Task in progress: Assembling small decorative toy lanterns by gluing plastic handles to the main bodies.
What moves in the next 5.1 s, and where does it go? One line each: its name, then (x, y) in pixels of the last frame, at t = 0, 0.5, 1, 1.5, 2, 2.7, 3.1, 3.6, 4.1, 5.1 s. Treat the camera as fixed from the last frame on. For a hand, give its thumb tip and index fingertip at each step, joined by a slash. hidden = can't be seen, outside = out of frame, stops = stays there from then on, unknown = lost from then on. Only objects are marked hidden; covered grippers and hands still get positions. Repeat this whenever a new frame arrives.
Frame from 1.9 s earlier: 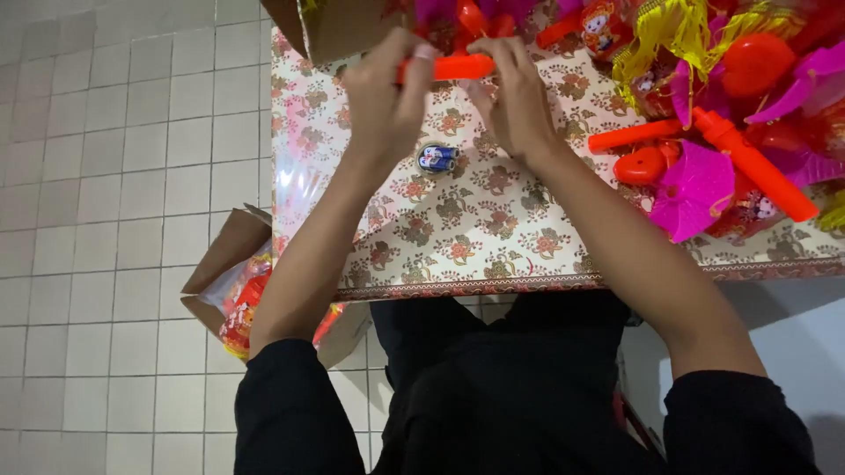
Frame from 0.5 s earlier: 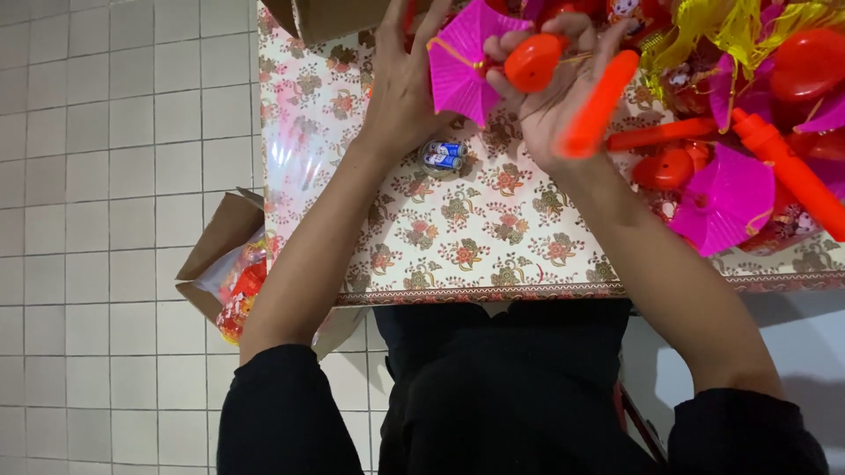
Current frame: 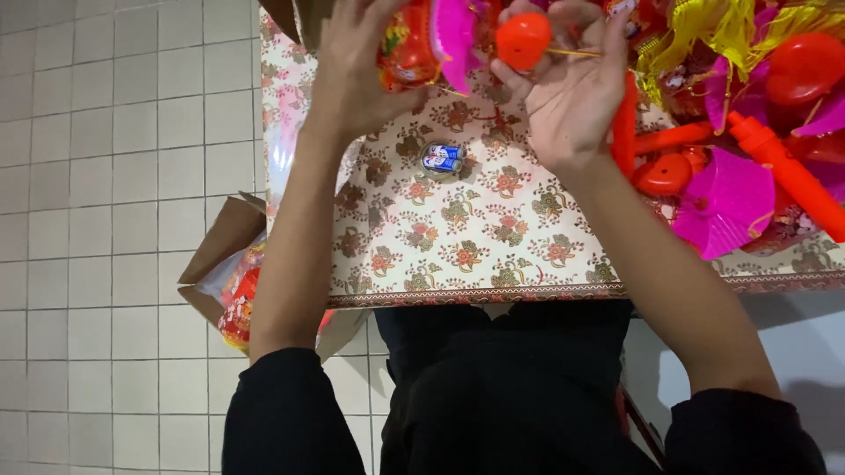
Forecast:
red toy lantern with pink roof and yellow tassel: (420, 42) (335, 10) (398, 47) (412, 40) (359, 36) stops
red plastic handle tube: (623, 121) (616, 50) (606, 80) (542, 76) (517, 67) (522, 73) (507, 68) (512, 71) (508, 69) (497, 89)
small red handle cap on a string: hidden (559, 14) (513, 87) (461, 109) (448, 78) (442, 73) (441, 77) (443, 79) (439, 73) (439, 81)
left hand: (427, 80)/outside (372, 62)/outside (421, 91)/(398, 3) (439, 68)/(450, 2) (472, 81)/(462, 59) (459, 91)/(455, 61) (465, 81)/(451, 58) (462, 84)/(455, 60) (452, 76)/(453, 56) (455, 79)/(456, 73)
right hand: (624, 19)/(556, 15) (563, 27)/(547, 33) (550, 51)/(554, 46) (492, 86)/(514, 71) (527, 49)/(527, 63) (518, 75)/(532, 59) (542, 41)/(545, 41) (542, 37)/(545, 36) (551, 35)/(521, 43) (479, 96)/(491, 62)

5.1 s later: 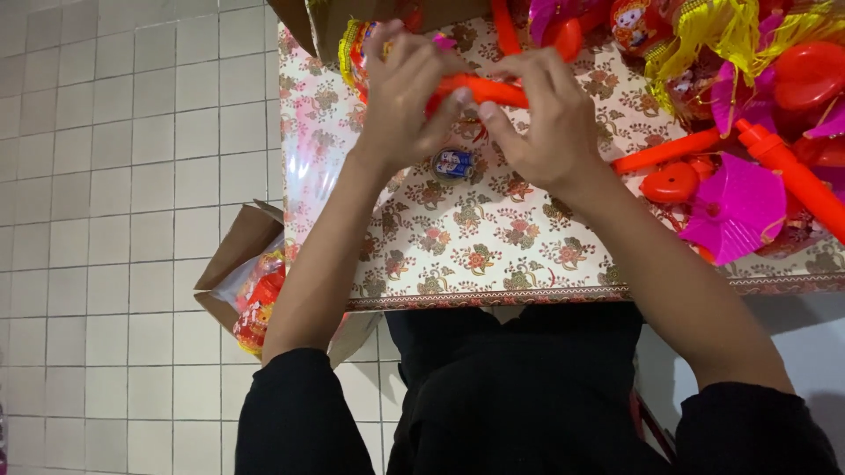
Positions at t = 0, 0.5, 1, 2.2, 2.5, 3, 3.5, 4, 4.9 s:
red plastic handle tube: (504, 94) (507, 97) (498, 104) (390, 42) (426, 69) (457, 90) (471, 98) (468, 92) (478, 116)
small red handle cap on a string: (449, 87) (435, 90) (462, 103) (351, 61) (400, 76) hidden hidden hidden hidden
blue and white AA battery: (454, 160) (454, 160) (454, 160) (447, 159) (446, 159) (505, 124) (499, 106) (513, 100) (506, 110)
left hand: (464, 84)/(465, 79) (410, 66)/(433, 73) (498, 107)/(490, 88) (383, 37)/(375, 18) (437, 70)/(434, 31) (485, 99)/(476, 49) (500, 104)/(497, 67) (499, 104)/(493, 59) (505, 110)/(510, 78)
right hand: (487, 101)/(499, 68) (481, 100)/(506, 72) (480, 103)/(501, 83) (479, 196)/(459, 177) (488, 191)/(464, 178) (539, 131)/(525, 105) (514, 123)/(536, 121) (525, 121)/(543, 125) (507, 115)/(514, 96)

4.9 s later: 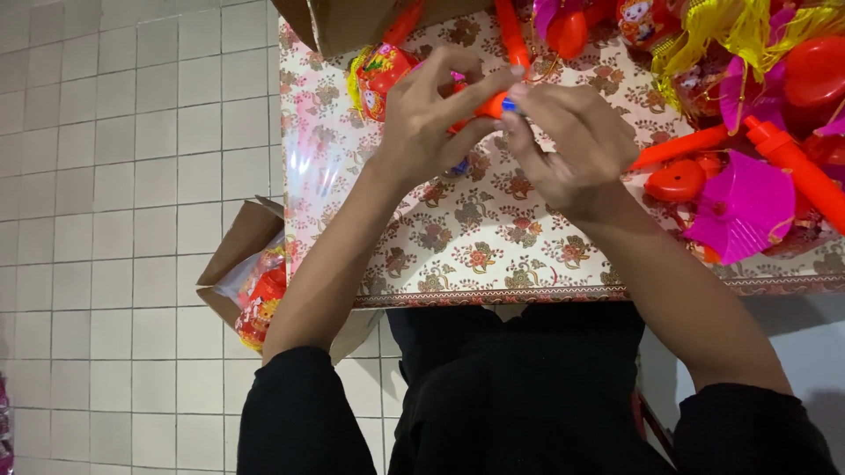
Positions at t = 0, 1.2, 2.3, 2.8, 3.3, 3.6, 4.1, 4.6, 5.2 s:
red plastic handle tube: (481, 111) (434, 61) (486, 93) (510, 97) (519, 80) (507, 85) (508, 98) (521, 98) (516, 106)
small red handle cap on a string: hidden (407, 93) hidden (429, 104) (452, 75) (449, 79) (467, 93) (468, 83) (463, 80)
blue and white AA battery: (458, 168) (455, 158) (500, 85) (529, 66) (484, 64) hidden hidden hidden hidden
left hand: (508, 105)/(514, 71) (456, 57)/(446, 20) (506, 103)/(499, 67) (464, 97)/(440, 33) (488, 80)/(474, 64) (495, 95)/(484, 65) (501, 103)/(487, 88) (493, 90)/(494, 67) (493, 95)/(495, 74)
right hand: (511, 109)/(517, 89) (476, 148)/(469, 152) (514, 102)/(515, 85) (493, 117)/(514, 81) (521, 86)/(507, 63) (496, 93)/(502, 64) (511, 90)/(504, 74) (515, 90)/(513, 80) (498, 101)/(505, 79)

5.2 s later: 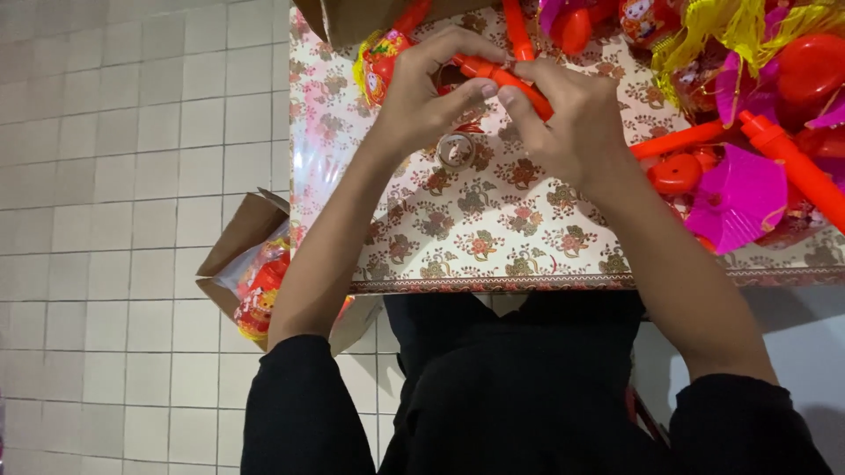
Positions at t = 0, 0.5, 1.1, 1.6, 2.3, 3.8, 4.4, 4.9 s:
red toy lantern with pink roof and yellow tassel: (383, 66) (383, 66) (383, 66) (383, 66) (383, 66) (394, 91) (404, 50) (437, 79)
red plastic handle tube: (523, 92) (521, 76) (515, 80) (501, 92) (485, 115) (517, 100) (512, 63) (571, 57)
small red handle cap on a string: (473, 66) (460, 58) (469, 65) (454, 81) (449, 106) (478, 49) (491, 20) outside
left hand: (502, 80)/(504, 60) (485, 66)/(487, 45) (496, 81)/(493, 59) (461, 83)/(476, 65) (466, 116)/(468, 90) (357, 87)/(408, 35) (363, 45)/(358, 20) (405, 79)/(406, 35)
right hand: (505, 87)/(513, 67) (500, 83)/(514, 51) (515, 80)/(507, 56) (482, 99)/(498, 70) (479, 122)/(477, 104) (515, 73)/(496, 102) (514, 89)/(498, 59) (578, 39)/(540, 64)

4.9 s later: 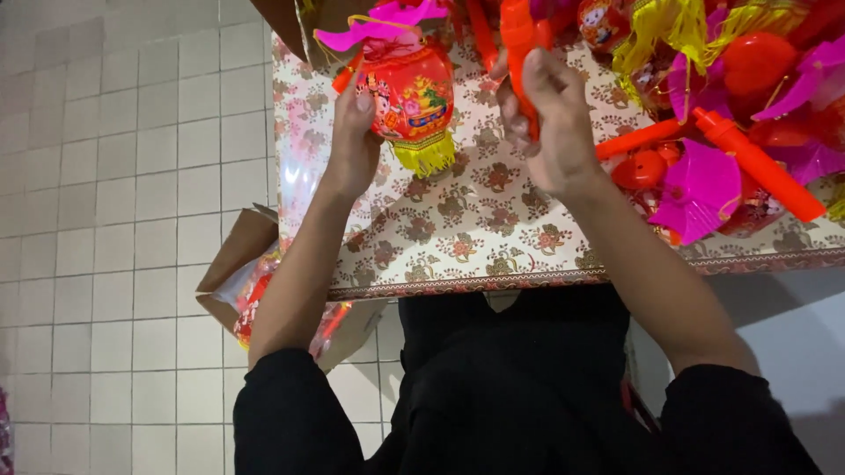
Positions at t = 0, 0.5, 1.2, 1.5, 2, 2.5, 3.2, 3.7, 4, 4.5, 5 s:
red toy lantern with pink roof and yellow tassel: (407, 92) (391, 92) (402, 97) (347, 63) (363, 73) (312, 73) stops
red plastic handle tube: (523, 69) (493, 90) (516, 96) (503, 70) (492, 97) (469, 121) (459, 128) (458, 124) (457, 124) (471, 128) (476, 132)
small red handle cap on a string: (515, 16) (474, 38) (502, 50) (470, 47) (455, 88) (439, 118) (434, 123) (435, 123) (431, 123) (441, 124) (447, 126)
left hand: (375, 94)/(377, 53) (358, 98)/(389, 69) (379, 112)/(399, 61) (377, 90)/(337, 37) (409, 80)/(386, 32) (444, 121)/(436, 107) (445, 125)/(443, 113) (454, 127)/(447, 109) (451, 133)/(437, 110) (458, 135)/(447, 113) (456, 133)/(450, 117)
right hand: (526, 52)/(496, 76) (493, 93)/(473, 97) (525, 84)/(495, 104) (494, 70)/(496, 41) (491, 93)/(483, 86) (459, 131)/(464, 110) (466, 112)/(460, 106) (476, 123)/(465, 114) (455, 137)/(458, 114) (462, 139)/(472, 113) (461, 147)/(473, 122)

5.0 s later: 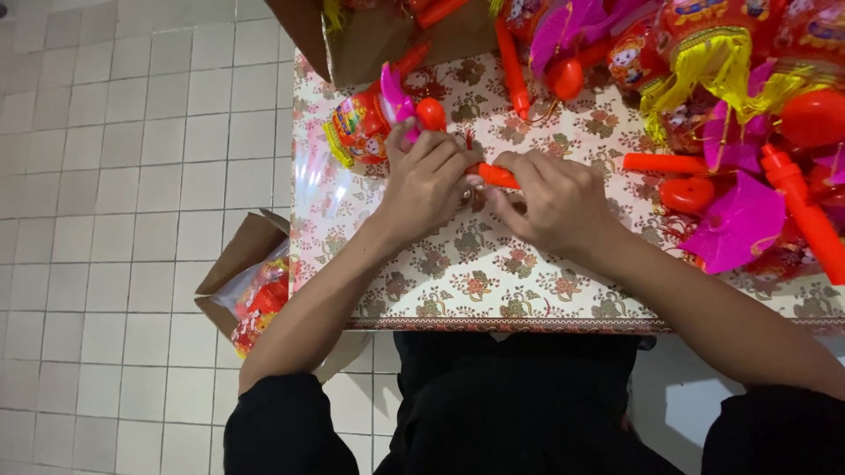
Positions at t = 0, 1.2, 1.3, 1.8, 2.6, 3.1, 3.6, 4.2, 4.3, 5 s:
red plastic handle tube: (503, 177) (512, 172) (507, 177) (509, 181) (419, 119) (450, 149) (411, 102) (420, 126) (437, 125) (518, 127)
small red handle cap on a string: (475, 170) (448, 143) (452, 143) (472, 159) (472, 159) (472, 159) (472, 159) (472, 159) (472, 159) (481, 150)
blue and white AA battery: hidden hidden hidden hidden hidden hidden (489, 153) (461, 190) stops
blue and white AA battery: hidden (491, 162) (485, 163) (505, 166) (451, 196) stops
left hand: (483, 177)/(476, 158) (451, 150)/(455, 124) (454, 153)/(461, 126) (511, 191)/(502, 158) (421, 134)/(421, 94) (435, 140)/(472, 139) (381, 104)/(404, 82) (433, 139)/(420, 100) (446, 144)/(438, 120) (465, 170)/(486, 160)
right hand: (488, 191)/(501, 165) (508, 174)/(494, 151) (496, 176)/(486, 152) (510, 173)/(496, 158) (470, 220)/(461, 211) (500, 163)/(475, 141) (497, 170)/(494, 144) (471, 220)/(466, 188) (474, 196)/(476, 158) (519, 162)/(516, 141)

